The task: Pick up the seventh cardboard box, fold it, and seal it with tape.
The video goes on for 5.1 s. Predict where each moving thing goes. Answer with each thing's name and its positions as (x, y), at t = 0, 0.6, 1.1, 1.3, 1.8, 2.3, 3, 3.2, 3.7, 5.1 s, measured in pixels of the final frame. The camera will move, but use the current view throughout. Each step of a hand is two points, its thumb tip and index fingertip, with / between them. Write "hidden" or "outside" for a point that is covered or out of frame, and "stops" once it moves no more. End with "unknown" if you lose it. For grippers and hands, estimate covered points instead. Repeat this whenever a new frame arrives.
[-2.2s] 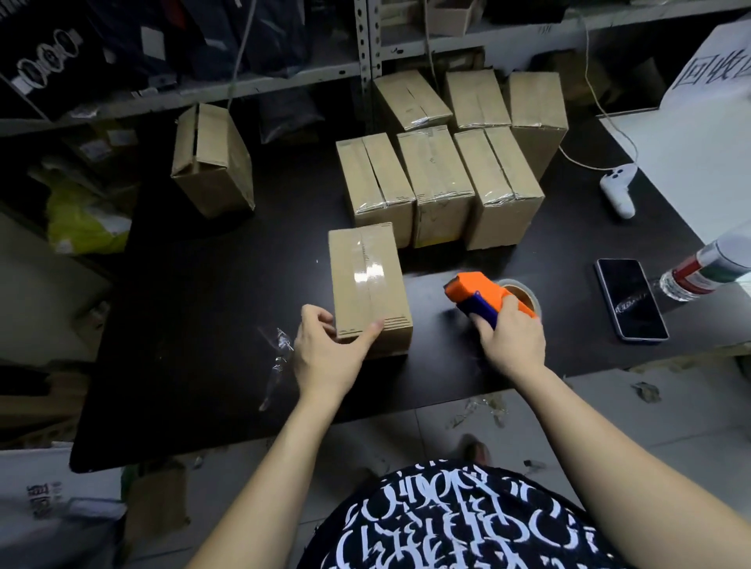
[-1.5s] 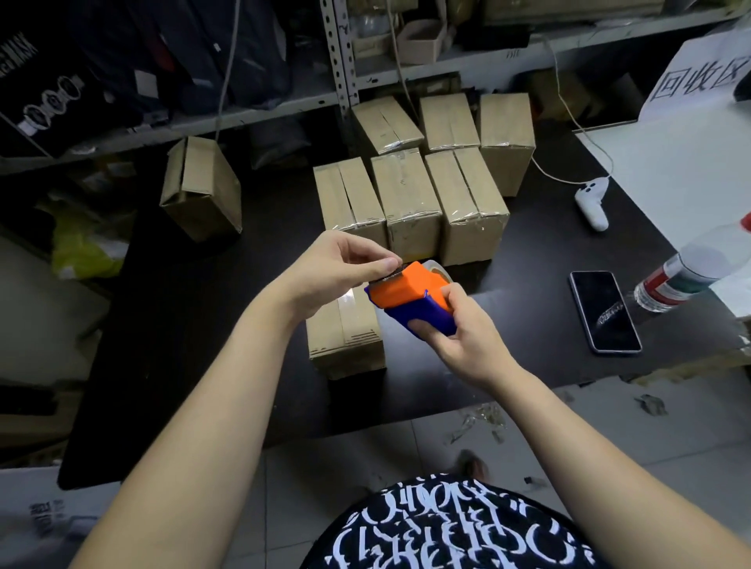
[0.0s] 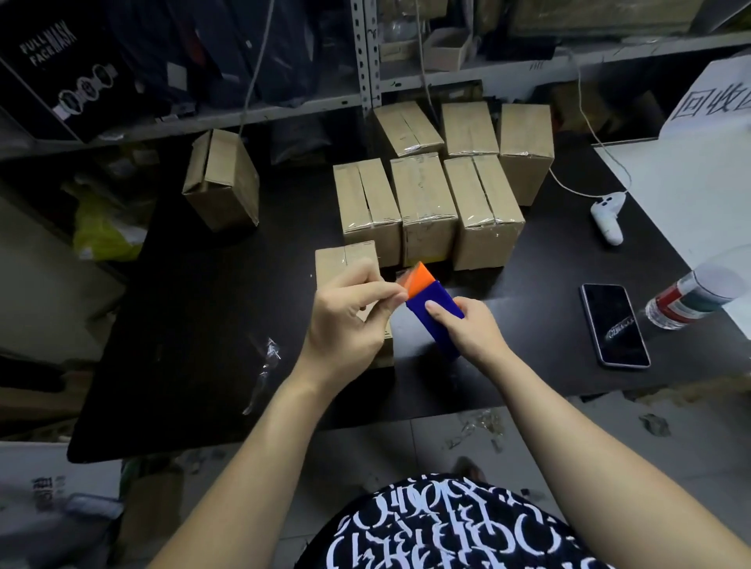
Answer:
orange and blue tape dispenser: (434, 307) (466, 317) (472, 329) stops
strip of clear tape: hidden (389, 265) (358, 299) (351, 323) (348, 328) (344, 326) (349, 332) (352, 335) stops
left hand: (399, 293)/(400, 287) (365, 238)/(369, 238) (357, 280)/(359, 279) (325, 295)/(329, 295) (288, 313)/(292, 313) (318, 317)/(324, 314) (302, 321)/(306, 324) (302, 328)/(306, 333) (311, 333)/(311, 338) (324, 344)/(327, 338)
right hand: (425, 301)/(437, 320) (449, 325)/(473, 332) (400, 262)/(370, 285) (370, 336)/(364, 334) (403, 340)/(406, 336) (378, 311)/(350, 310) (394, 329)/(404, 317) (394, 322)/(408, 310) (391, 326)/(408, 314) (388, 342)/(380, 332)

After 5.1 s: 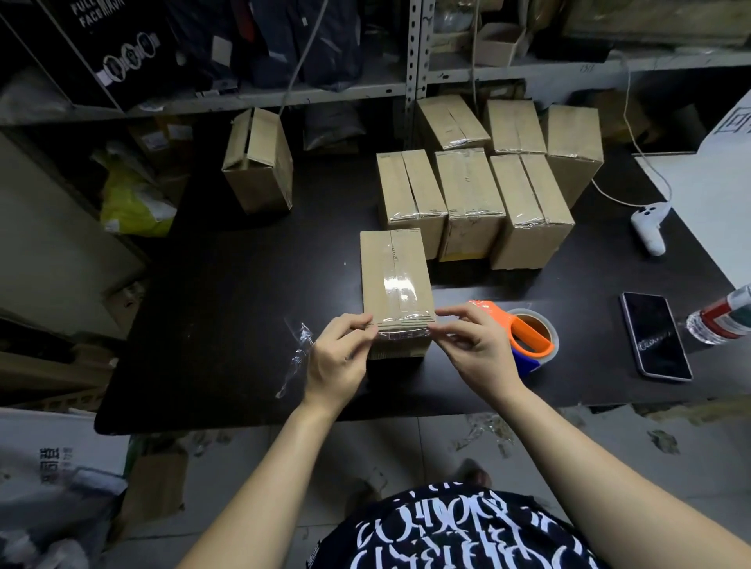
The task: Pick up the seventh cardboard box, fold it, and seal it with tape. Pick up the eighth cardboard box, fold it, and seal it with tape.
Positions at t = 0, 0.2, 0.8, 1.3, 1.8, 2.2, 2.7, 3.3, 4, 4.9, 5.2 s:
small cardboard box: (397, 291) (393, 290) (393, 291) (362, 274) (353, 216) (349, 193) stops
small cardboard box: (258, 160) (258, 160) (258, 160) (258, 160) (258, 160) (258, 160) (254, 154) (246, 165) (399, 301) (415, 307) (401, 302)
orange and blue tape dispenser: (516, 334) (516, 334) (516, 334) (516, 334) (516, 334) (516, 334) (516, 334) (516, 334) (516, 334) (516, 334) (506, 321)
left hand: (369, 332)/(372, 327) (372, 342)/(370, 328) (374, 338)/(373, 334) (353, 301)/(339, 298) (333, 234)/(322, 233) (316, 206)/(311, 205) (221, 156)/(223, 166) (240, 192)/(228, 197) (416, 350)/(396, 341) (374, 295)/(368, 272) (360, 301)/(350, 285)
right hand: (435, 335)/(429, 324) (431, 332)/(426, 328) (425, 331)/(429, 302) (396, 292)/(396, 280) (377, 228)/(382, 228) (365, 203)/(380, 201) (248, 163)/(269, 156) (252, 184)/(275, 176) (438, 318)/(452, 290) (484, 294)/(474, 279) (490, 338)/(511, 332)

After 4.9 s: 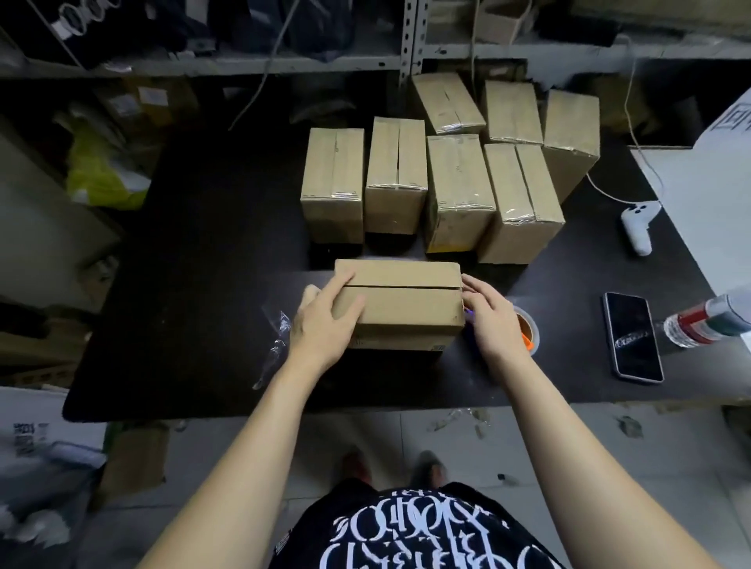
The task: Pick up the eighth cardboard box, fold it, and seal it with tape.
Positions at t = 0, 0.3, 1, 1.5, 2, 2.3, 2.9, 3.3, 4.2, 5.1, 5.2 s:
small cardboard box: (398, 302) (384, 296) (407, 292) (417, 307) (417, 307) (417, 307) (415, 301) (415, 301) (411, 296) stops
orange and blue tape dispenser: (516, 328) (488, 318) (485, 232) (442, 247) (456, 260) (482, 272) (473, 252) (468, 252) (471, 270) stops
left hand: (355, 291)/(351, 266) (341, 297)/(331, 278) (365, 281)/(360, 261) (397, 209)/(410, 219) (374, 156)/(382, 161) (343, 197)/(345, 190) (373, 296)/(350, 239) (369, 298)/(337, 251) (362, 296)/(340, 270) (345, 280)/(334, 286) (346, 281)/(313, 281)
right hand: (468, 293)/(460, 277) (472, 335)/(492, 330) (484, 262)/(504, 259) (449, 279)/(475, 273) (464, 289)/(474, 280) (466, 310)/(498, 287) (471, 287)/(496, 250) (466, 278)/(480, 235) (463, 263)/(479, 262) (457, 259)/(478, 258) (458, 261)/(478, 258)

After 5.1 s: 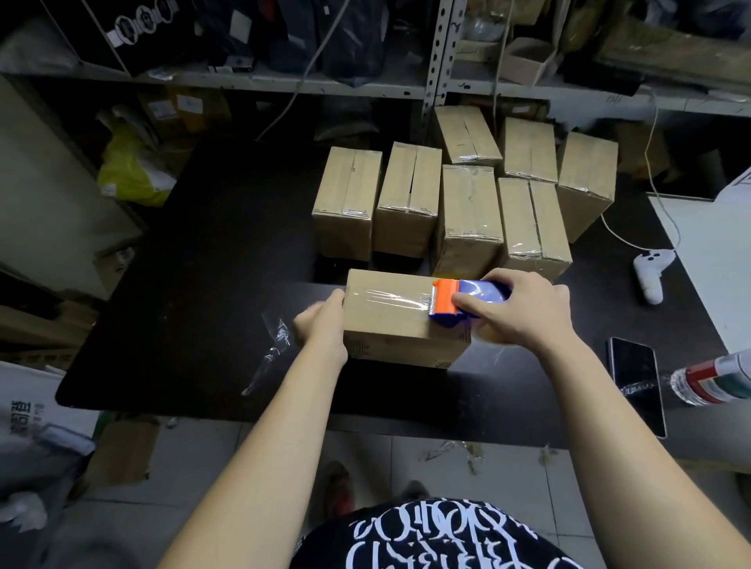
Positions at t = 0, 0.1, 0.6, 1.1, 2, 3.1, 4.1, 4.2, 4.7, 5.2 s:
small cardboard box: (405, 317) (403, 317) (409, 314) (413, 307) (425, 310) (410, 315) (422, 349) stops
orange and blue tape dispenser: (469, 300) (469, 301) (467, 303) (484, 305) (504, 353) (518, 330) (482, 340) (479, 341) (476, 337) (499, 370)
left hand: (346, 296)/(333, 300) (346, 297)/(314, 294) (368, 277)/(361, 308) (378, 265)/(371, 276) (381, 267)/(371, 266) (387, 304)/(352, 322) (435, 277)/(444, 267) (446, 283)/(458, 284) (450, 289)/(450, 287) (445, 214)/(451, 212)
right hand: (458, 288)/(479, 289) (458, 289)/(480, 288) (457, 297)/(477, 297) (477, 299)/(485, 291) (502, 350)/(503, 337) (514, 317)/(526, 350) (478, 363)/(497, 331) (476, 367)/(496, 332) (474, 367)/(495, 330) (493, 389)/(513, 369)

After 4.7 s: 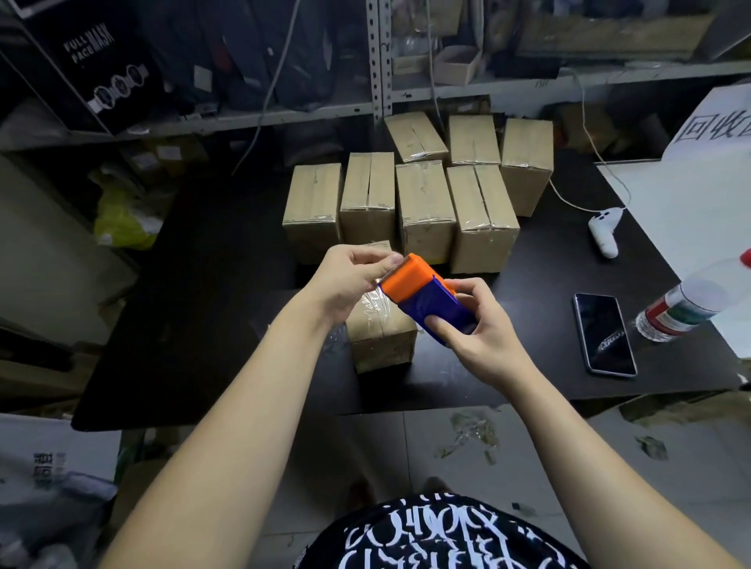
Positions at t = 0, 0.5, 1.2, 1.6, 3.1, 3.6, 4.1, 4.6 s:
small cardboard box: (380, 323) (380, 323) (380, 323) (380, 323) (380, 323) (380, 323) (380, 323) (363, 297)
orange and blue tape dispenser: (427, 298) (461, 330) (461, 317) (447, 344) (463, 341) stops
strip of clear tape: hidden (409, 247) (426, 252) (404, 266) (375, 333) (385, 342) (378, 343) (382, 336)
left hand: (397, 260)/(400, 260) (372, 192)/(376, 189) (392, 207)/(396, 203) (380, 239)/(385, 236) (321, 334)/(319, 334) (348, 343)/(345, 344) (335, 352)/(345, 330) (350, 347)/(355, 342)
right hand: (429, 324)/(443, 289) (458, 347)/(472, 326) (453, 329)/(478, 321) (451, 305)/(441, 304) (432, 309)/(433, 323) (415, 320)/(418, 321) (415, 341)/(414, 322) (409, 338)/(407, 328)

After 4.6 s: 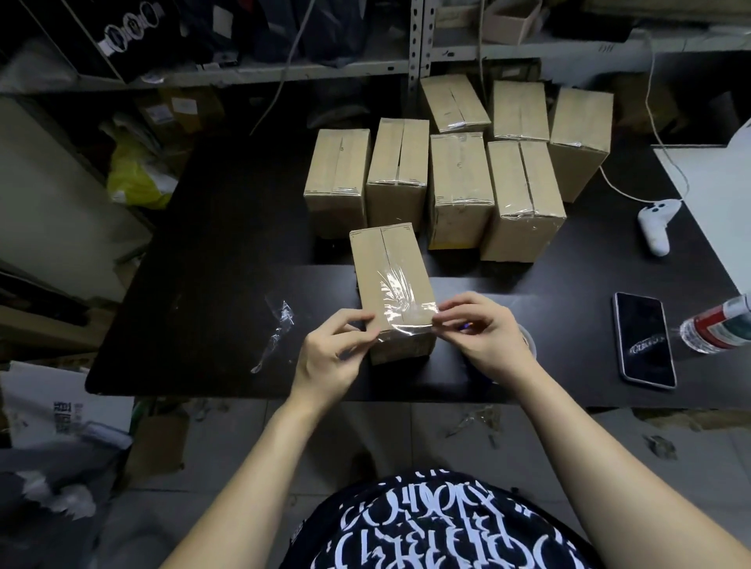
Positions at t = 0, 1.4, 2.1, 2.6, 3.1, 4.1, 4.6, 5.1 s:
small cardboard box: (394, 290) (394, 286) (388, 280) (373, 280) (370, 270) (409, 292) stops
orange and blue tape dispenser: (499, 341) (499, 341) (499, 341) (499, 341) (469, 316) (463, 267) (474, 268) (495, 295)
left hand: (370, 336)/(377, 331) (380, 336)/(378, 326) (357, 254)/(338, 231) (345, 294)/(311, 254) (375, 286)/(320, 294) (434, 224)/(446, 217) (453, 207)/(457, 210) (469, 194)/(474, 192)
right hand: (435, 332)/(435, 321) (433, 331)/(444, 327) (407, 330)/(421, 321) (430, 284)/(437, 269) (466, 313)/(484, 330) (463, 290)/(477, 284) (470, 284)/(484, 283) (498, 300)/(500, 321)

